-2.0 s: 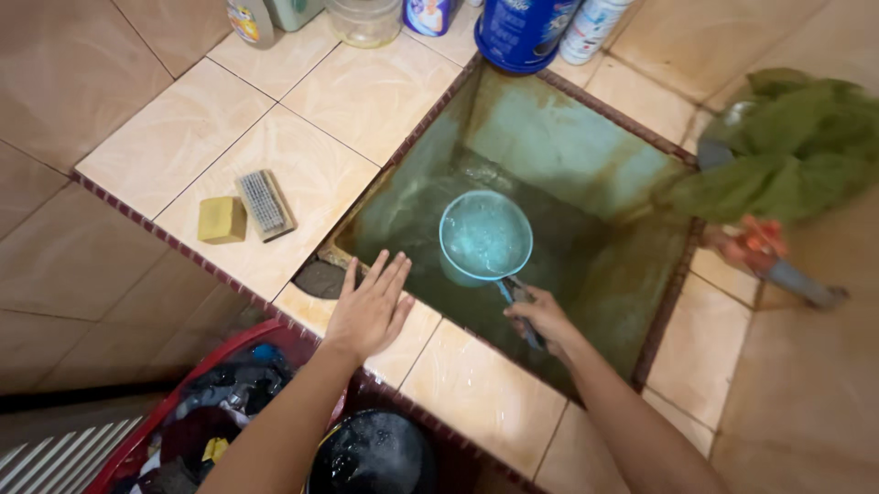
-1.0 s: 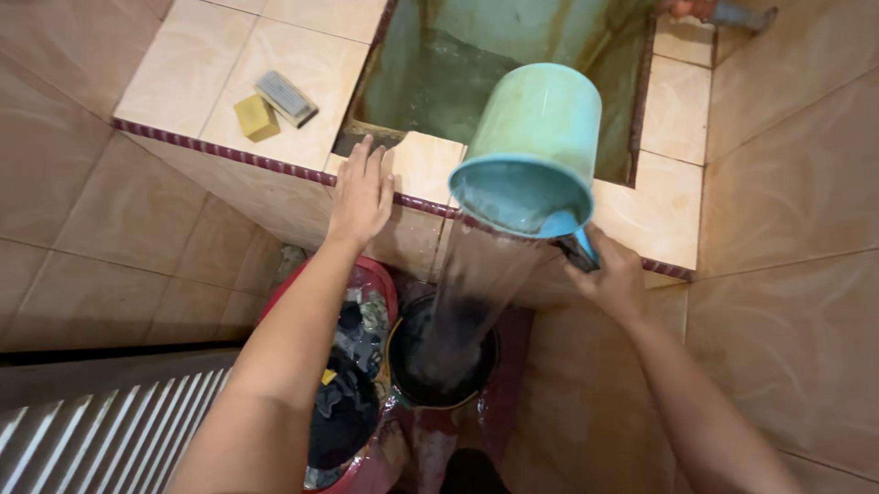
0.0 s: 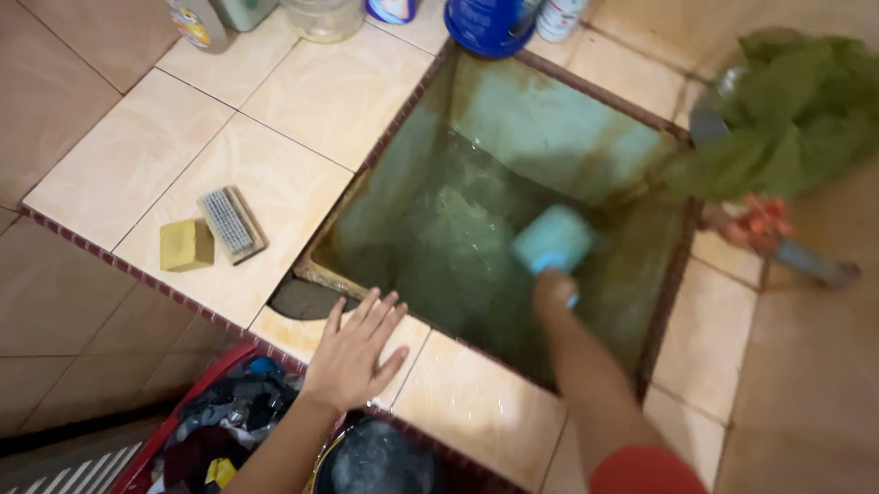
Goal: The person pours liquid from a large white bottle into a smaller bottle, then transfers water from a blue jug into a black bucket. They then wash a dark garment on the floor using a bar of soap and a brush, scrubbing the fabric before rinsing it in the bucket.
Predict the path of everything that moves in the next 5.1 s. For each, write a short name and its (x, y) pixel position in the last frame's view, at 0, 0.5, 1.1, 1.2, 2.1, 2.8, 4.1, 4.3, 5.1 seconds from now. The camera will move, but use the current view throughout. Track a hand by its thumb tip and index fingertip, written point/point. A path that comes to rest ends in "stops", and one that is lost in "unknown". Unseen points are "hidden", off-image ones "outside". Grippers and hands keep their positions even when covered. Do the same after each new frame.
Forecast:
light blue plastic water dipper: (552, 240) (465, 264) (491, 394) (492, 410) (496, 440) (485, 275) (478, 481) (464, 490) (568, 310)
left hand: (403, 349)/(399, 303) (411, 345)/(406, 302) (323, 370)/(307, 335) (290, 387)/(277, 358) (396, 358)/(393, 318) (423, 356)/(417, 317) (245, 457)/(239, 414) (249, 467)/(242, 426) (397, 380)/(396, 334)
right hand: (545, 284)/(549, 280) (496, 320)/(502, 318) outside/(537, 478) outside outside (505, 307)/(507, 302) outside outside (571, 433)/(599, 414)

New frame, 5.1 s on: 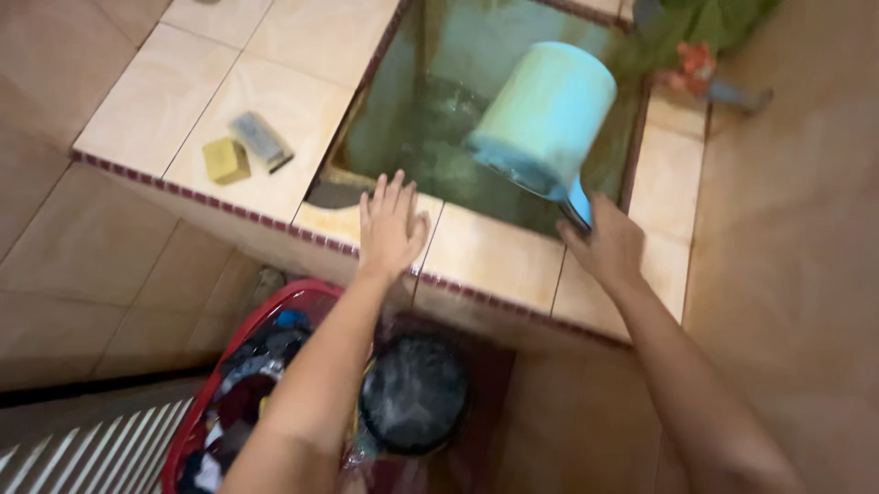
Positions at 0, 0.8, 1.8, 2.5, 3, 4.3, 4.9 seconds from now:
light blue plastic water dipper: (544, 121) (454, 197) (553, 243) (509, 317) (629, 294) (623, 308) (623, 308)
yellow soap bar: (225, 161) (225, 161) (225, 161) (225, 161) (225, 161) (250, 163) (269, 371)
wooden scrub brush: (261, 141) (261, 141) (261, 141) (261, 141) (261, 141) (278, 152) (269, 328)
left hand: (419, 220)/(410, 185) (426, 213)/(413, 188) (359, 290)/(355, 255) (347, 382)/(341, 351) (354, 424)/(349, 389) (278, 210)/(267, 167) (259, 332)/(290, 336)
right hand: (566, 222)/(583, 198) (487, 217)/(491, 215) (582, 380)/(604, 334) (556, 448)/(555, 431) (610, 409)/(621, 386) (281, 197)/(274, 154) (281, 362)/(284, 326)

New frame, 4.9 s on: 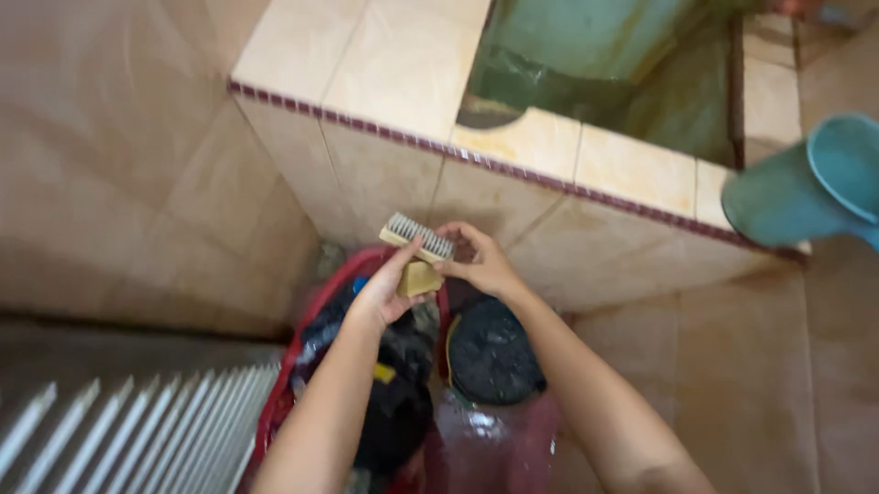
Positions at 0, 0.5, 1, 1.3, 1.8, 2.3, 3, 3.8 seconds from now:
yellow soap bar: (420, 279) outside outside outside (416, 457) (411, 463) (414, 473) outside
wooden scrub brush: (418, 239) (392, 493) outside (392, 487) (423, 427) (429, 440) (435, 458) outside
black bucket with yellow handle: (496, 351) (496, 351) (496, 351) (496, 351) (525, 302) (519, 371) (471, 488) (471, 488)
left hand: (415, 237)/(436, 249) (404, 493)/(412, 466) outside (407, 477)/(416, 473) (430, 416)/(438, 409) (437, 432)/(442, 418) (445, 457)/(440, 441) (446, 470)/(449, 451)
right hand: (438, 265)/(438, 233) (433, 471)/(422, 440) (485, 464)/(489, 451) (533, 411)/(540, 411) (528, 333)/(530, 332) (557, 406)/(563, 402) (525, 466)/(533, 466) outside

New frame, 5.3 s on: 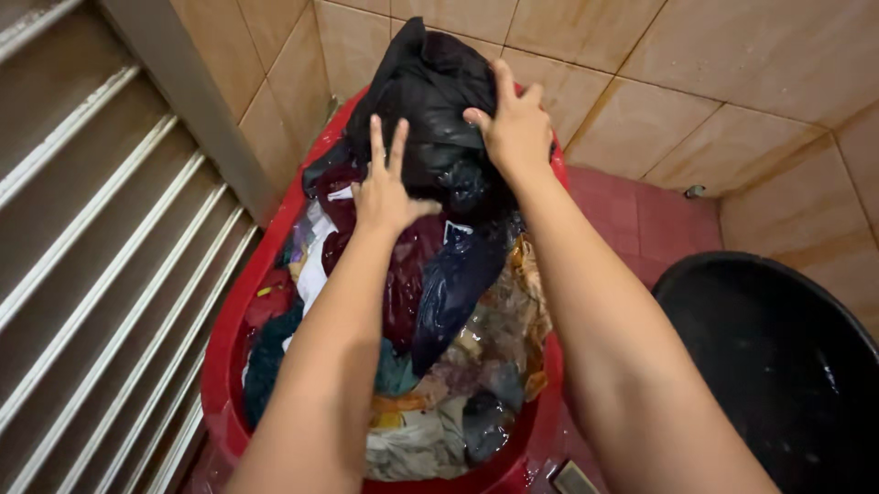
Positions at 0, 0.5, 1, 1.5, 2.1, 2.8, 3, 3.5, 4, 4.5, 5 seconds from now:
yellow soap bar: hidden hidden outside outside outside outside outside outside outside outside (514, 450)
wooden scrub brush: (574, 480) (574, 480) (574, 480) (574, 480) (574, 480) hidden hidden hidden (635, 444) (681, 463) (681, 463)
navy blue underwear: (456, 288) (490, 286) (587, 310) (625, 235) (725, 335) (506, 455) (495, 464) (505, 475) (462, 441) (498, 435) (491, 449)
large black garment: (433, 117) (455, 184) stops
black underwear with lettered waistband: hidden (494, 243) (634, 222) (351, 163) (327, 279) stops
left hand: (436, 214)/(401, 117) (414, 201)/(374, 134) (544, 256)/(584, 174) (426, 204)/(485, 99) (649, 276)/(643, 261) outside outside/(502, 472) (521, 485)/(507, 411) (522, 416)/(530, 405) (496, 462)/(474, 407) outside/(448, 446)
right hand: (463, 113)/(494, 55) (501, 283)/(503, 271) (622, 280)/(612, 241) (726, 163)/(777, 134) (870, 268)/outside outside (580, 419)/(585, 380) (599, 429)/(608, 423) (628, 459)/(645, 430) (590, 477)/(612, 482) (500, 453)/(504, 455)

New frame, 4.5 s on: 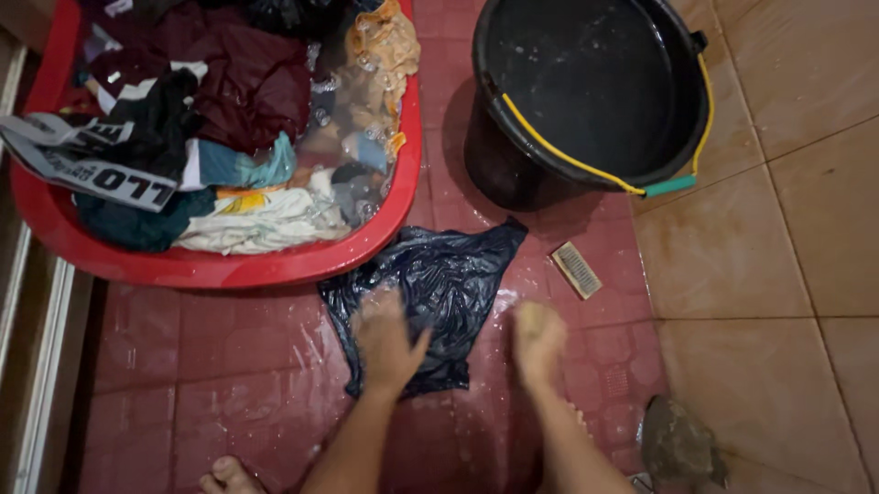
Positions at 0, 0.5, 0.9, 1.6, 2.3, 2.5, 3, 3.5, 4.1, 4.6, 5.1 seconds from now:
yellow soap bar: (530, 320) (428, 308) (445, 274) (522, 301) (599, 329) stops
navy blue underwear: (423, 305) (423, 319) (442, 323) (453, 321) (456, 324) (459, 336) (467, 289) (369, 335) (464, 240) (549, 284) (475, 306)
left hand: (428, 329)/(393, 287) (430, 389)/(380, 331) (442, 392)/(393, 332) (390, 290)/(383, 276) (410, 299)/(409, 299) (398, 287)/(416, 281) (437, 260)/(482, 255) (94, 153)/(196, 165) (326, 338)/(302, 283) (361, 243)/(341, 215) (362, 358)/(378, 343)
right hand: (515, 312)/(536, 309) (429, 319)/(433, 319) (450, 286)/(447, 279) (561, 312)/(573, 291) (415, 305)/(427, 307) (463, 306)/(480, 278) (471, 284)/(432, 272) (527, 408)/(502, 347) (620, 242)/(604, 225) (718, 201)/(735, 177) (586, 370)/(568, 358)

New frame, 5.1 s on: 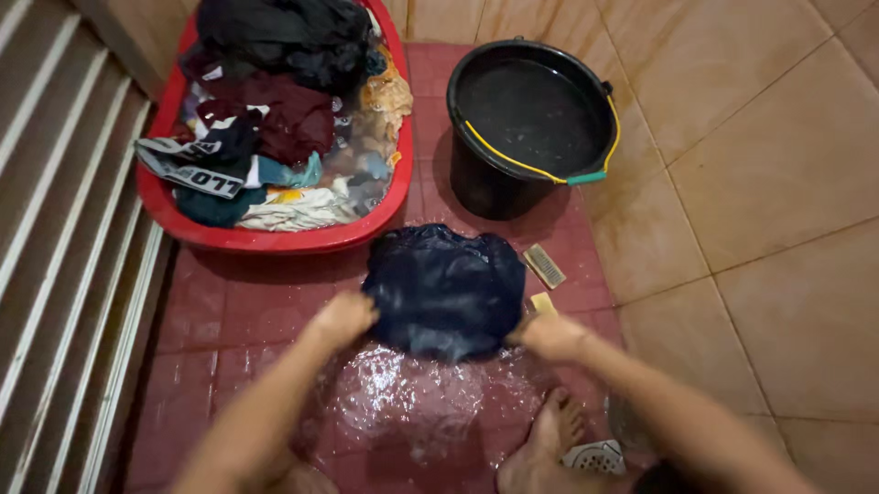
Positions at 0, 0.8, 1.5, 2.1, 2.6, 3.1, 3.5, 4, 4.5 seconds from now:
yellow soap bar: (543, 305) (411, 323) (431, 270) (411, 327) (478, 295) (519, 324) (555, 349) stops
wooden scrub brush: (544, 266) (544, 266) (544, 266) (544, 266) (544, 266) (548, 288) (482, 297) (493, 278) (430, 294)
navy blue underwear: (444, 292) (413, 327) (412, 339) (423, 334) (417, 336) (421, 336) (407, 330) (417, 321) (404, 331)
left hand: (359, 325)/(372, 316) (422, 373)/(379, 331) (421, 380)/(376, 329) (426, 381)/(382, 331) (424, 380)/(379, 331) (414, 377)/(378, 327) (404, 364)/(371, 320) (411, 369)/(373, 316) (407, 375)/(366, 324)
right hand: (528, 347)/(515, 338) (415, 336)/(411, 327) (428, 286)/(426, 284) (415, 335)/(419, 334) (488, 309)/(482, 303) (545, 299)/(567, 284) (488, 309)/(490, 285) (496, 292)/(494, 273) (438, 321)/(434, 311)

